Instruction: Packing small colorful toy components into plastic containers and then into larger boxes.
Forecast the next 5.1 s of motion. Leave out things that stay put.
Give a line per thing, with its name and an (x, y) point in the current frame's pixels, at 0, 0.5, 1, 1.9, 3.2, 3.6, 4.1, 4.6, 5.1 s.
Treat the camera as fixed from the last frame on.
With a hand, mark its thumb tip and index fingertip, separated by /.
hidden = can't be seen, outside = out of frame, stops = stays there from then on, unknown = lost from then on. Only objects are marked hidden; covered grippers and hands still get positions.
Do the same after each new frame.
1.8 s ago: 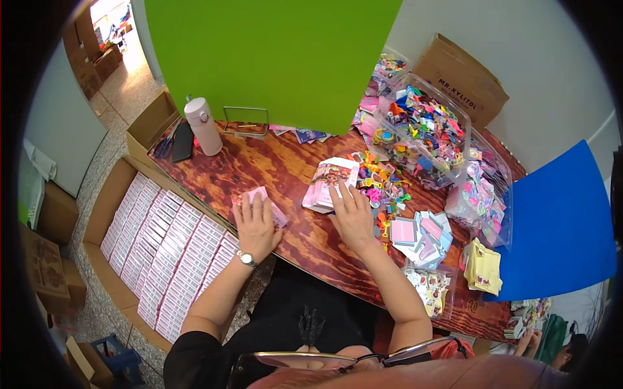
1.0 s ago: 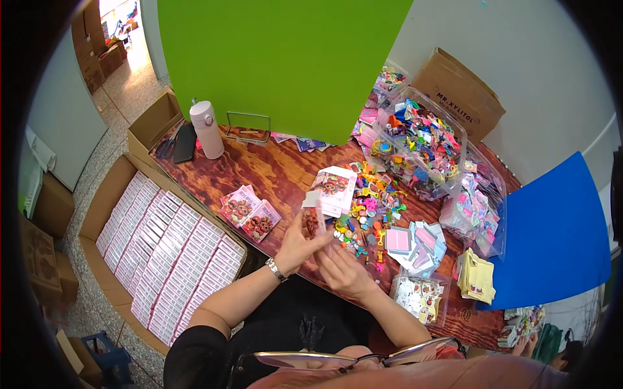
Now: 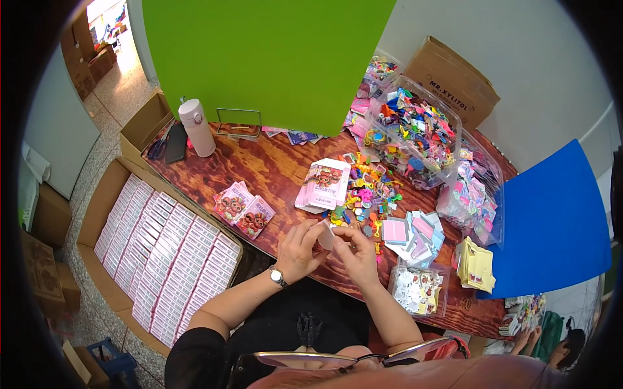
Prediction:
pink card: (393, 230) (393, 230) (393, 230) (392, 231) (351, 234) (340, 236) (329, 247) (328, 239) (325, 236)
left hand: (327, 249)/(324, 224) (323, 251)/(313, 215) (324, 254)/(320, 217) (335, 261)/(325, 226) (336, 253)/(322, 223) (331, 252)/(320, 223) (322, 264)/(314, 234) (325, 260)/(311, 228) (325, 258)/(310, 227)
right hand: (336, 239)/(334, 230) (332, 246)/(330, 234) (337, 249)/(339, 232) (395, 242)/(403, 220) (372, 245)/(367, 230) (360, 246)/(349, 230) (342, 251)/(339, 238) (367, 220)/(370, 211) (364, 222)/(367, 214)

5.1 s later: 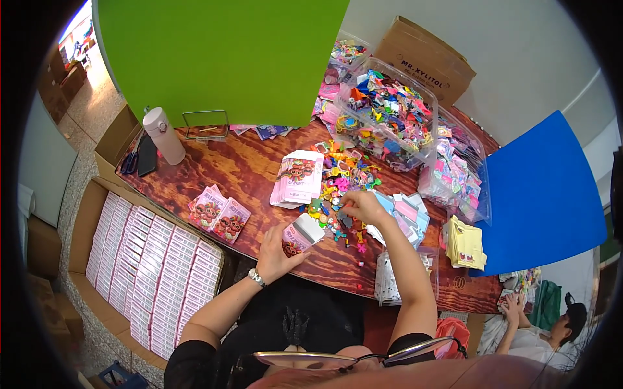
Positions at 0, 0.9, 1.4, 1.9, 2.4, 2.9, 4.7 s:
pink printed carton: (301, 235) (304, 238) (315, 242) (322, 247) (325, 247) (327, 249) (329, 254)
left hand: (308, 254)/(289, 223) (312, 253)/(296, 223) (317, 258)/(306, 223) (323, 264)/(316, 229) (325, 264)/(320, 229) (327, 266)/(321, 230) (328, 270)/(326, 235)
right hand: (345, 211)/(348, 203) (315, 230)/(315, 221) (402, 251)/(403, 241) (388, 271)/(390, 264) (401, 267)/(402, 262) (409, 264)/(408, 263) (409, 271)/(409, 267)

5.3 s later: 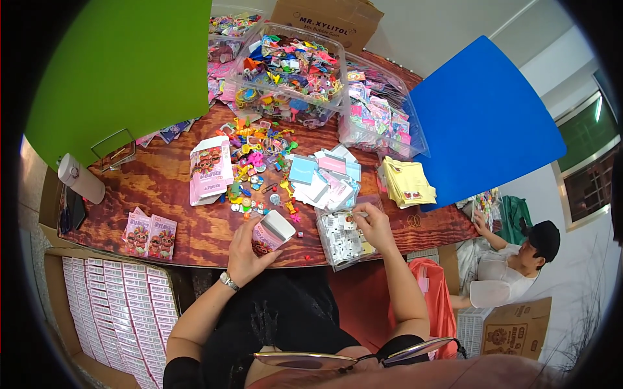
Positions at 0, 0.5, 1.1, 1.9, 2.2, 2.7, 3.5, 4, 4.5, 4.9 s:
pink printed carton: (271, 233) (271, 233) (264, 234) (257, 234) (257, 233) (255, 235) (255, 235) (249, 240) (239, 237) (207, 241)
small white sticker: (358, 215) (277, 221) hidden hidden hidden hidden hidden hidden hidden hidden
left hand: (278, 252)/(259, 216) (280, 246)/(261, 217) (278, 250)/(255, 222) (275, 249)/(244, 214) (272, 249)/(244, 209) (270, 247)/(236, 208) (271, 250)/(235, 208) (270, 254)/(230, 210) (256, 251)/(217, 211) (225, 248)/(184, 217)
right hand: (357, 215)/(356, 212) (289, 227)/(286, 218) (278, 243)/(274, 229) (277, 233)/(271, 223) (274, 236)/(265, 227) (276, 239)/(269, 223) (275, 243)/(266, 227) (270, 247)/(259, 230) (255, 247)/(247, 227) (228, 247)/(217, 208)

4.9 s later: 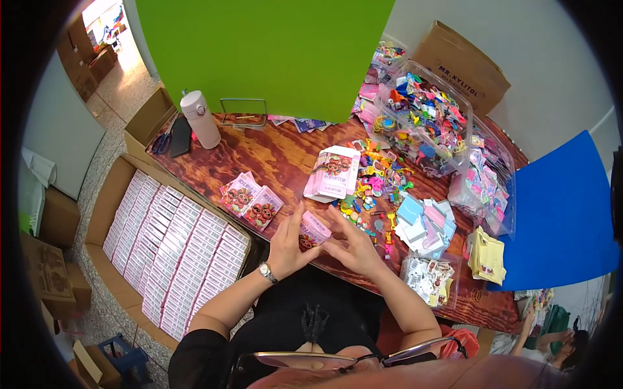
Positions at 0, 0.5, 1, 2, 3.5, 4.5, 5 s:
pink printed carton: (312, 231) (310, 235) (315, 235) (262, 198) (260, 208) stops
pink printed carton: (336, 171) (336, 171) (336, 171) (326, 182) (332, 227) stops
left hand: (318, 245)/(299, 202) (323, 250)/(305, 212) (327, 250)/(304, 215) (284, 204)/(265, 177) (337, 239)/(332, 211) (332, 248)/(325, 209) (334, 246)/(328, 213)
right hand: (325, 246)/(331, 209) (317, 251)/(315, 226) (321, 247)/(321, 225) (336, 208)/(332, 197) (344, 228)/(342, 216) (349, 243)/(358, 217) (342, 237)/(350, 210)

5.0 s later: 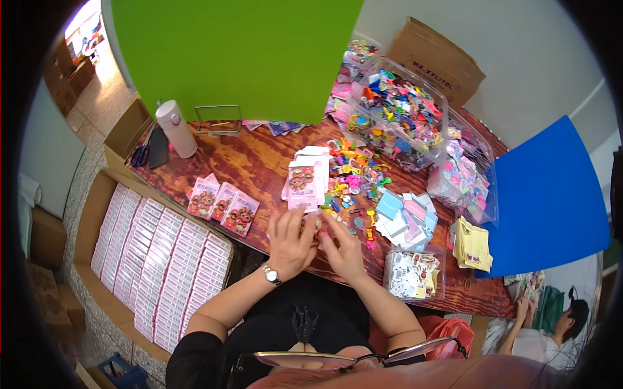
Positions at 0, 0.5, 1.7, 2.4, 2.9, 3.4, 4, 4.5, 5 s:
pink printed carton: (313, 228) (307, 234) (314, 233) (318, 230) (313, 230) (310, 233) (309, 232) (316, 235) (329, 238)
light blue card: (389, 205) (389, 205) (389, 205) (356, 209) (319, 232) (311, 234) (310, 232) (316, 236) (326, 240)
left hand: (316, 247)/(307, 214) (317, 252)/(306, 217) (322, 251)/(308, 221) (322, 246)/(308, 221) (321, 245)/(306, 219) (313, 250)/(301, 221) (313, 248)/(300, 218) (319, 252)/(306, 223) (329, 259)/(321, 223)
right hand: (322, 237)/(329, 210) (349, 221)/(350, 211) (354, 218)/(354, 209) (383, 207)/(383, 202) (333, 235)/(332, 228) (348, 221)/(347, 210) (354, 218)/(356, 210) (352, 234)/(355, 222) (365, 236)/(366, 219)

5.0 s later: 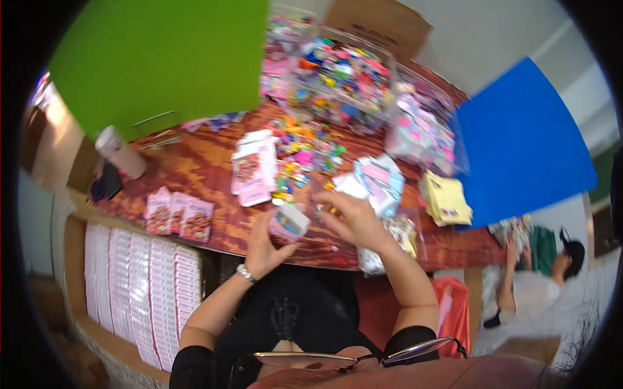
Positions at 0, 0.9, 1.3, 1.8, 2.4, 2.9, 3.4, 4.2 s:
pink printed carton: (288, 224) (294, 225) (296, 226) (298, 228) (309, 230) (303, 226) (304, 232) (298, 234)
light blue card: (288, 225) (296, 224) (297, 225) (300, 227) (310, 230) (301, 226) (303, 234) hidden
small white sticker: hidden hidden (384, 230) (388, 226) (340, 228) hidden hidden hidden
left hand: (296, 244)/(277, 209) (297, 245)/(283, 208) (299, 245)/(284, 208) (299, 245)/(289, 211) (311, 246)/(299, 214) (313, 247)/(290, 209) (311, 251)/(299, 225) (308, 252)/(289, 212)
right hand: (323, 214)/(319, 196) (375, 238)/(379, 235) (383, 237)/(383, 233) (389, 229)/(394, 222) (351, 229)/(351, 222) (317, 241)/(318, 226) (318, 233)/(321, 222) (310, 233)/(308, 224)

